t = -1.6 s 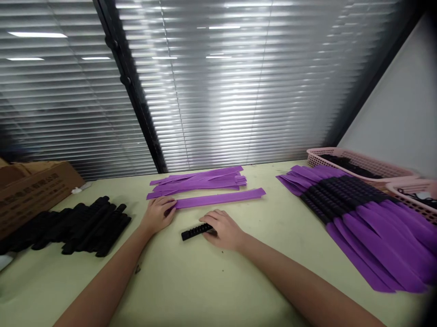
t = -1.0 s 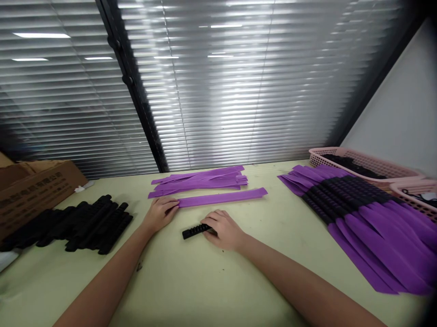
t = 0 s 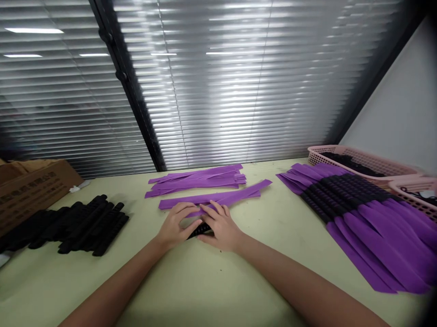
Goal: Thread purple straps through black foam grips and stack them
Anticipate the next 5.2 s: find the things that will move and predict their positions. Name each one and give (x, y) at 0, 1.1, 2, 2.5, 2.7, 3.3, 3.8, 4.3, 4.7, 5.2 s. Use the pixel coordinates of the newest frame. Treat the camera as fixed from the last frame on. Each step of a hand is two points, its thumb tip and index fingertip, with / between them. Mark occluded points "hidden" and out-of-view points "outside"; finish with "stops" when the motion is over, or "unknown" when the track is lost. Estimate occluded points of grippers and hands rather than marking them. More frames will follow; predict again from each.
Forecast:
black slotted foam grip: (199, 230) (188, 211) (191, 213) (191, 214) (190, 214) (189, 215) (190, 217) (189, 220) (189, 221) (191, 223)
left hand: (198, 221)/(200, 211) (189, 213)/(191, 203) (194, 214)/(195, 204) (195, 216)/(194, 207) (197, 218)/(194, 205) (196, 217)/(195, 204) (195, 218)/(196, 207) (195, 218)/(197, 212) (195, 218)/(197, 215) (202, 225)/(201, 215)
right hand: (199, 238)/(200, 218) (199, 237)/(206, 197) (200, 236)/(198, 209) (200, 237)/(197, 207) (200, 237)/(196, 208) (199, 236)/(196, 211) (200, 236)/(196, 214) (204, 224)/(196, 217) (206, 222)/(197, 219) (206, 223)/(197, 223)

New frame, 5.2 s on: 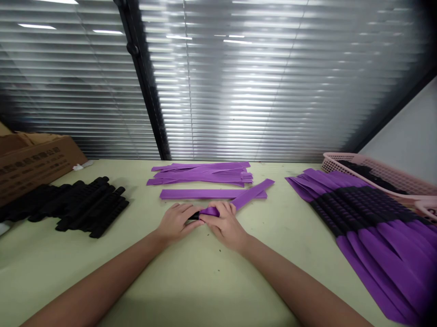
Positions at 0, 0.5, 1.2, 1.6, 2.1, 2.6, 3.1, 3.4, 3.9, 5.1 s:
black slotted foam grip: (191, 217) (192, 216) (193, 217) (188, 216) (184, 215) (183, 213) (185, 216) (187, 217) (186, 216) (184, 216)
left hand: (202, 221)/(203, 210) (201, 218)/(203, 210) (200, 219)/(202, 211) (201, 220)/(203, 216) (200, 217)/(202, 212) (199, 217)/(200, 211) (201, 222)/(203, 216) (202, 221)/(201, 218) (196, 218)/(196, 217) (195, 217)/(194, 217)
right hand: (208, 220)/(198, 217) (205, 222)/(200, 215) (204, 222)/(206, 214) (204, 222)/(205, 216) (202, 223)/(205, 209) (204, 219)/(206, 213) (204, 223)/(205, 220) (203, 225)/(204, 222) (201, 225)/(201, 211) (205, 222)/(209, 222)

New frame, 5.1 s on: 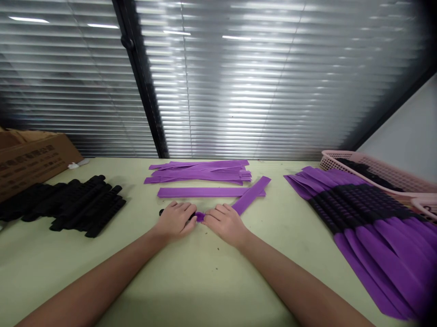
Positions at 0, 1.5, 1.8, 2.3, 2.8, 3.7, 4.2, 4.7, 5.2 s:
black slotted foam grip: (182, 214) (182, 217) (182, 217) (187, 213) (193, 209) (193, 211) (192, 211) (193, 211) (190, 207)
left hand: (193, 216)/(192, 216) (192, 223)/(197, 219) (192, 222)/(197, 219) (191, 217)/(196, 210) (195, 213)/(202, 204) (194, 214)/(201, 208) (193, 211)/(198, 206) stops
right hand: (203, 220)/(207, 220) (204, 223)/(206, 225) (204, 223)/(205, 225) (206, 217)/(202, 214) (209, 213)/(205, 212) (209, 217)/(205, 216) (208, 215)/(205, 209) (210, 214)/(206, 212) (209, 212)/(207, 205)

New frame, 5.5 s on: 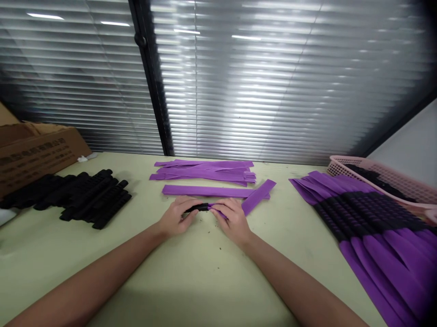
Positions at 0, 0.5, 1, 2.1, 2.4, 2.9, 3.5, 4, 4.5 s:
black slotted foam grip: (193, 208) (195, 210) (195, 205) (194, 209) (193, 211) (191, 216) (187, 215) (183, 211) (198, 206)
purple strap: (246, 206) (246, 207) (244, 205) (238, 207) (238, 207) (238, 209) (240, 211) (245, 219) (248, 218)
left hand: (197, 211)/(204, 203) (197, 214)/(206, 205) (195, 210)/(205, 202) (205, 220)/(212, 208) (204, 221)/(209, 211) (201, 223)/(208, 215) (200, 220)/(203, 213) (198, 214)/(200, 211) (203, 212)/(206, 199)
right hand: (213, 210)/(210, 209) (211, 214)/(208, 211) (215, 212)/(209, 206) (209, 220)/(207, 222) (210, 219)/(206, 222) (209, 220)/(206, 224) (207, 221)/(202, 220) (207, 220)/(202, 213) (217, 207)/(211, 204)

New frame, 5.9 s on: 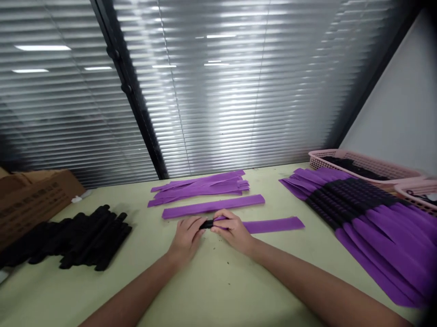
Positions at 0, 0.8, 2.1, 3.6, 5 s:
right hand: (211, 228)/(209, 229) (215, 223)/(211, 220) stops

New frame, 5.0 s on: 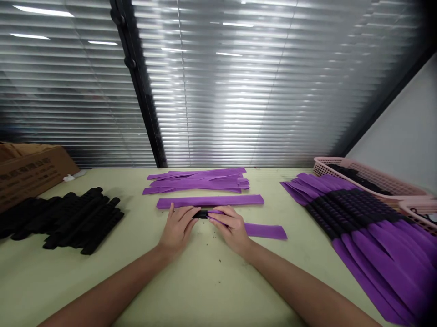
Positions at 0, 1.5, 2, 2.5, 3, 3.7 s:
black slotted foam grip: (197, 214) (187, 217) (177, 235) (181, 225) (190, 221) (199, 212)
purple strap: (247, 229) (186, 191) (166, 197) (158, 200) (159, 203) (162, 215)
left hand: (194, 219)/(199, 210) (184, 207)/(182, 202) (171, 199)/(177, 218) (160, 199)/(178, 203) (160, 199)/(179, 202) (164, 197)/(182, 193)
right hand: (212, 219)/(206, 215) (208, 223)/(206, 208) (210, 225)/(207, 208) (199, 239)/(206, 235) (210, 230)/(207, 231) (220, 215)/(220, 220)

